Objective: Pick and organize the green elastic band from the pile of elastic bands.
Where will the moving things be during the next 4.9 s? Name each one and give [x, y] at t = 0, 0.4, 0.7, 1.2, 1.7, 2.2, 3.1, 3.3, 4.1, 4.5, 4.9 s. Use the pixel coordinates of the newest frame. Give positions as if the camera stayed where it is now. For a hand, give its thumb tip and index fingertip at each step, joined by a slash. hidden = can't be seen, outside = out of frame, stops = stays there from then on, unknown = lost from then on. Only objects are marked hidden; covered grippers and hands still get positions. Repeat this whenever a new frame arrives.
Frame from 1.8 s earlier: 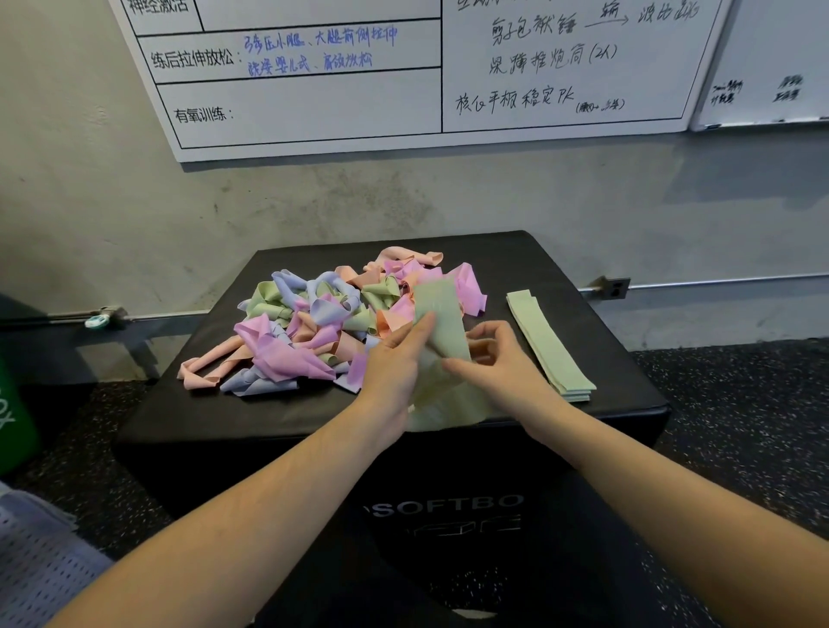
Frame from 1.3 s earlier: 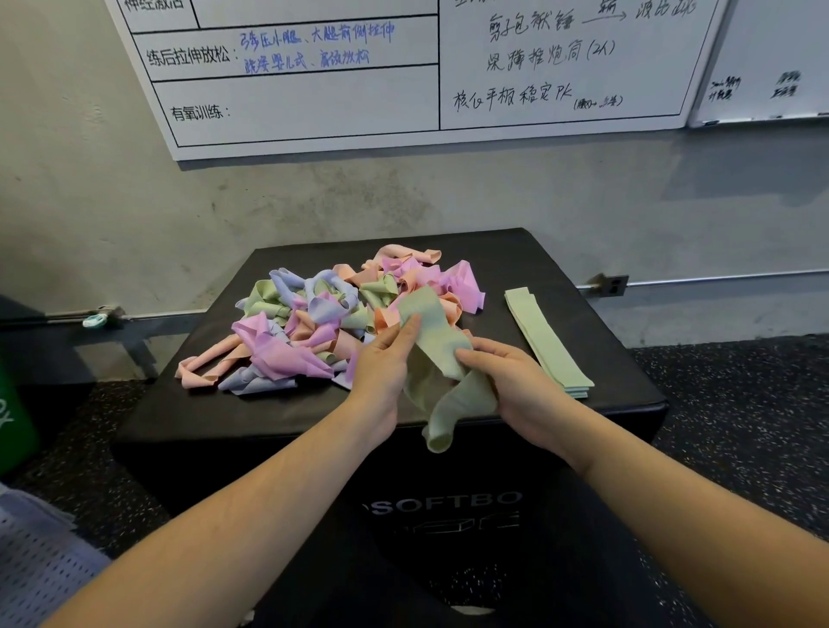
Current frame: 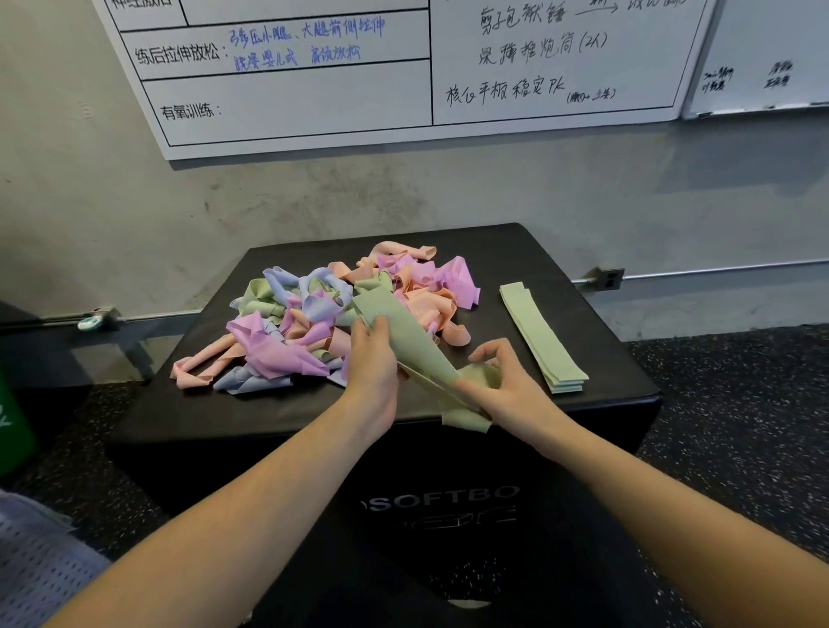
light green elastic band: [425, 357] [428, 353] [429, 354] [415, 364] [417, 370] [425, 367] [417, 354] [417, 348] [486, 325] [525, 324] [542, 320]
left hand: [378, 317]/[376, 308] [382, 318]/[380, 309] [393, 316]/[393, 308] [387, 323]/[400, 312] [377, 325]/[386, 317] [371, 320]/[374, 313] [361, 326]/[363, 323] [361, 317]/[359, 308] [433, 284]/[426, 279] [487, 287]/[485, 273] [515, 281]/[516, 267]
right hand: [447, 382]/[469, 364] [472, 369]/[457, 375] [449, 388]/[443, 390] [467, 405]/[472, 385] [474, 401]/[451, 409] [467, 405]/[488, 389] [503, 369]/[480, 376] [500, 386]/[486, 381] [563, 381]/[552, 364] [588, 370]/[580, 351] [588, 353]/[583, 351]

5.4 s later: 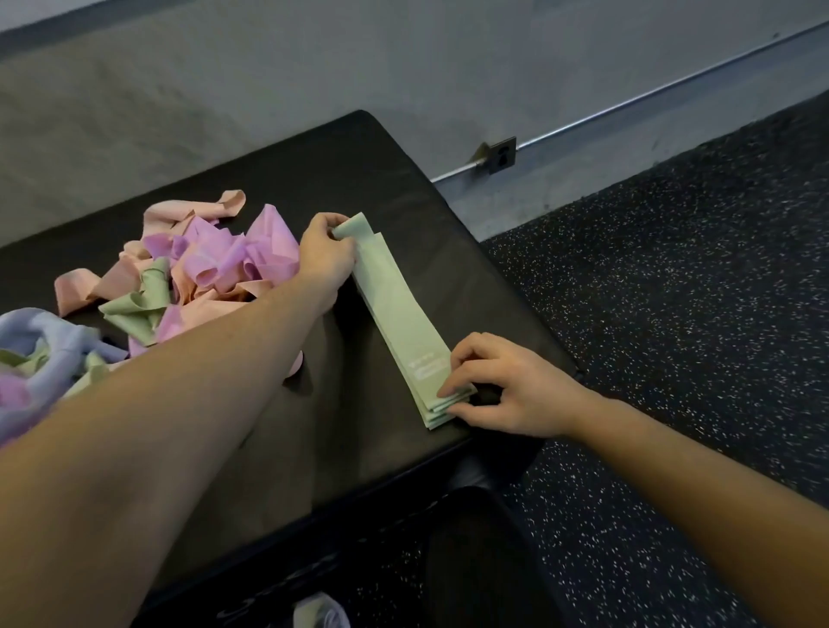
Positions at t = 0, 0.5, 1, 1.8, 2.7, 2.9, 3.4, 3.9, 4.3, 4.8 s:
light green elastic band: [402, 315] [389, 300] stops
light green elastic band: [93, 373] [93, 373] [93, 373] [93, 373] [77, 403] [48, 403] [88, 370] [123, 405] [131, 364] [156, 371]
left hand: [345, 243]/[341, 220] [350, 264]/[337, 239] [222, 358]/[233, 345] [64, 457]/[53, 404] [63, 460]/[36, 427] [59, 460]/[28, 430] [61, 467]/[43, 436] [58, 465]/[52, 456] [61, 464]/[56, 460] [63, 454]/[28, 415]
right hand: [450, 407]/[441, 393] [452, 379]/[447, 358] [422, 376]/[412, 370] [69, 464]/[62, 449] [57, 419]/[95, 401] [35, 419]/[59, 402] [93, 359]/[56, 328] [100, 434]/[142, 396] [121, 360]/[147, 351] [154, 376]/[147, 380]

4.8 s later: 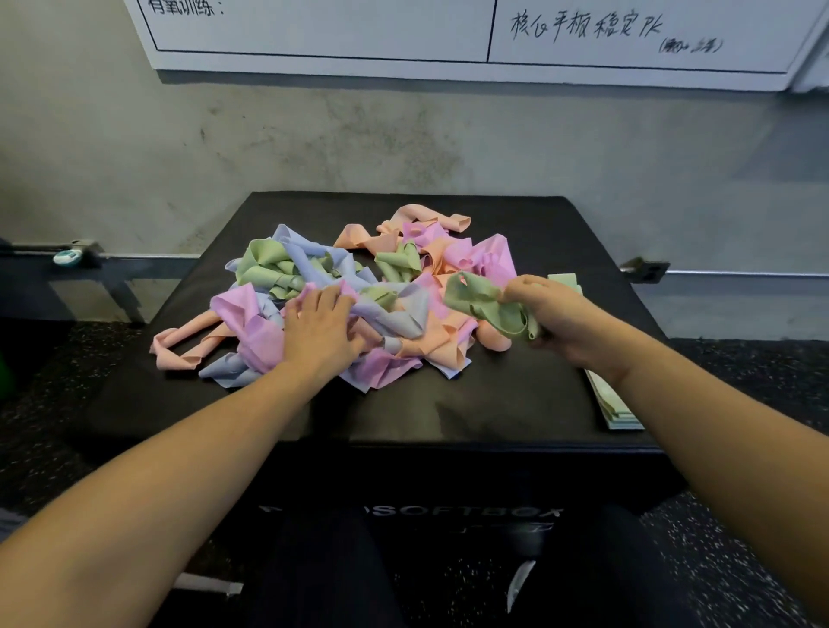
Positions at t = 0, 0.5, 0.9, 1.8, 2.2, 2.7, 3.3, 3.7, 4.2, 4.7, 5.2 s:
light green elastic band: [486, 302] [473, 355] [445, 391] [491, 442] [510, 478] [491, 475] [513, 470] [520, 469] [490, 462] [506, 469] [514, 470]
left hand: [358, 331]/[346, 299] [437, 311]/[444, 311] [416, 331]/[415, 316] [454, 359]/[463, 368] [480, 415]/[477, 404] [484, 400]/[492, 366] [510, 455]/[506, 395] [484, 394]/[504, 405] [497, 386]/[497, 375] [541, 428]/[491, 381] [513, 409]/[520, 400]
right hand: [503, 302]/[503, 302] [472, 350]/[478, 348] [466, 418]/[464, 403] [526, 371]/[512, 367] [543, 383]/[552, 377] [511, 453]/[526, 401] [558, 376]/[546, 374] [568, 370]/[556, 374] [522, 428]/[511, 404] [535, 381]/[535, 386] [574, 369]/[592, 387]

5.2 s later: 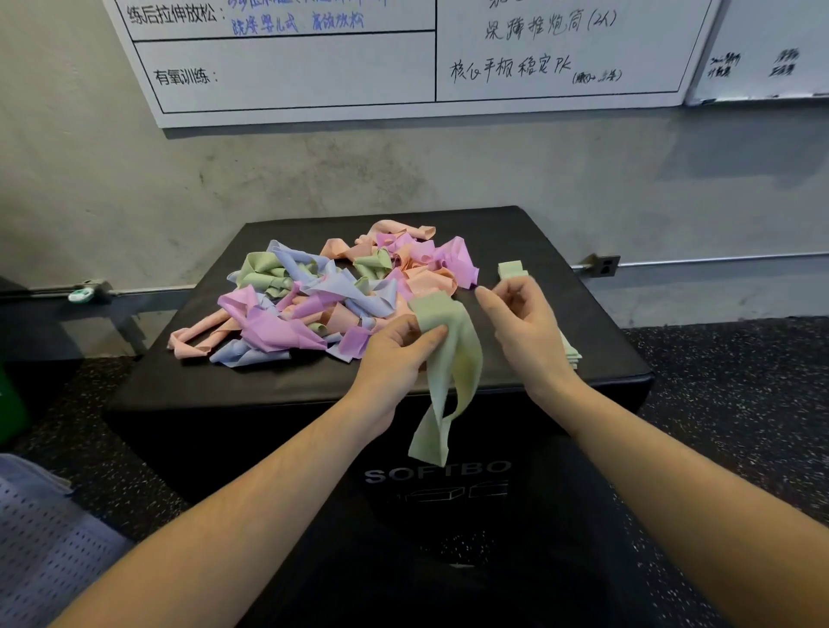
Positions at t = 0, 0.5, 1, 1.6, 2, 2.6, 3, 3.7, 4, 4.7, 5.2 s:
light green elastic band: [447, 372] [439, 358] [423, 339] [397, 351] [415, 343] [419, 319] [453, 304] [529, 314] [526, 325] [531, 305] [531, 305]
left hand: [442, 329]/[448, 323] [431, 310]/[430, 303] [391, 291]/[380, 277] [354, 319]/[343, 307] [355, 317]/[348, 307] [359, 291]/[349, 280] [419, 277]/[404, 267] [504, 274]/[505, 261] [496, 282]/[494, 265] [471, 278]/[480, 272] [331, 318]/[331, 300]
right hand: [476, 290]/[491, 302] [437, 354]/[451, 354] [443, 385]/[449, 394] [481, 374]/[479, 367] [493, 355]/[490, 327] [510, 379]/[489, 343] [542, 352]/[531, 341] [568, 338]/[561, 338] [560, 358]/[553, 352] [540, 320]/[534, 316] [425, 309]/[415, 302]

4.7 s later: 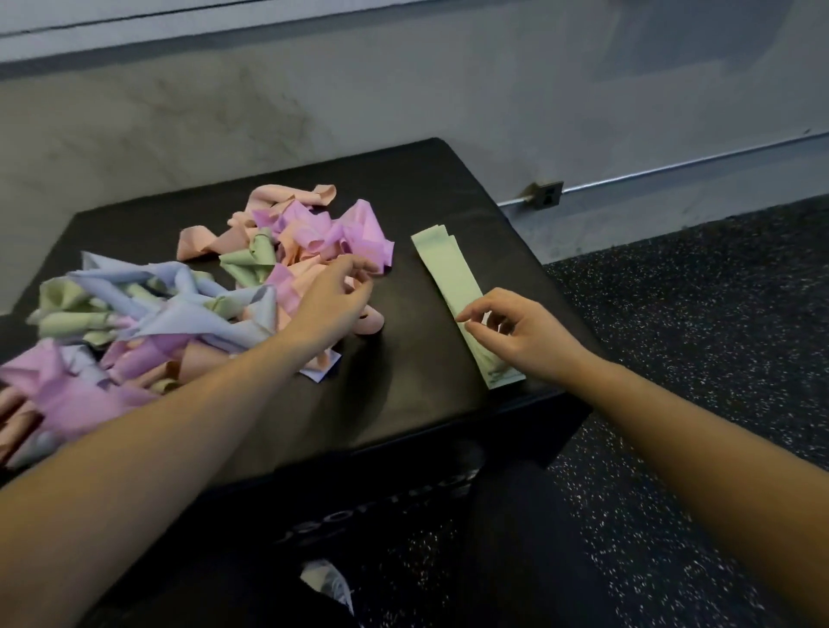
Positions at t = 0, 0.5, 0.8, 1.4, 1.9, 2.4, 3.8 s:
light green elastic band: [233, 304] [233, 304] [233, 304] [213, 319] [240, 303] [237, 312] [298, 446]
left hand: [369, 277]/[381, 266] [172, 375]/[173, 340] [180, 366]/[184, 334] [177, 369]/[170, 372] [190, 371]/[167, 376] [187, 374]/[172, 381] [238, 429]/[234, 448]
right hand: [468, 329]/[460, 325] [302, 347]/[282, 342] [225, 316]/[210, 310] [209, 325]/[222, 324] [253, 271]/[246, 248] [245, 312]/[262, 310] [317, 438]/[308, 453]

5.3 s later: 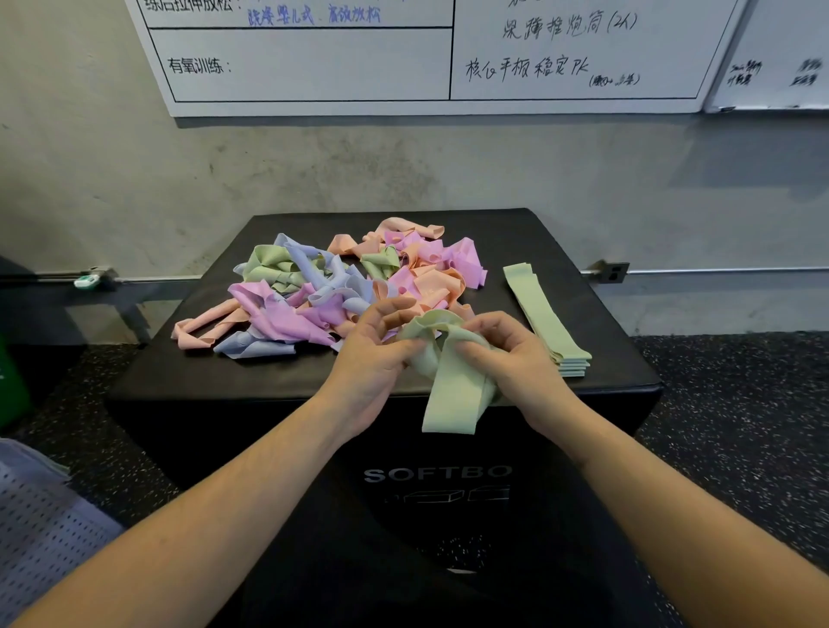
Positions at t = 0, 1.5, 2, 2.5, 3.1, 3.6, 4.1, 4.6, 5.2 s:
light green elastic band: [453, 368] [461, 381] [460, 376] [459, 400] [458, 406] [440, 357] [451, 327] [501, 295] [540, 288]
left hand: [428, 344]/[418, 304] [434, 343]/[433, 302] [433, 321]/[419, 302] [460, 346]/[446, 318] [449, 338]/[459, 327] [406, 297]/[417, 286] [402, 277]/[414, 278] [472, 258]/[465, 241] [505, 257]/[501, 247]
right hand: [454, 347]/[461, 338] [478, 302]/[443, 337] [468, 330]/[451, 349] [462, 321]/[447, 322] [458, 357]/[453, 353] [460, 380]/[455, 374] [506, 372]/[502, 354] [548, 372]/[542, 351] [596, 331]/[587, 321]

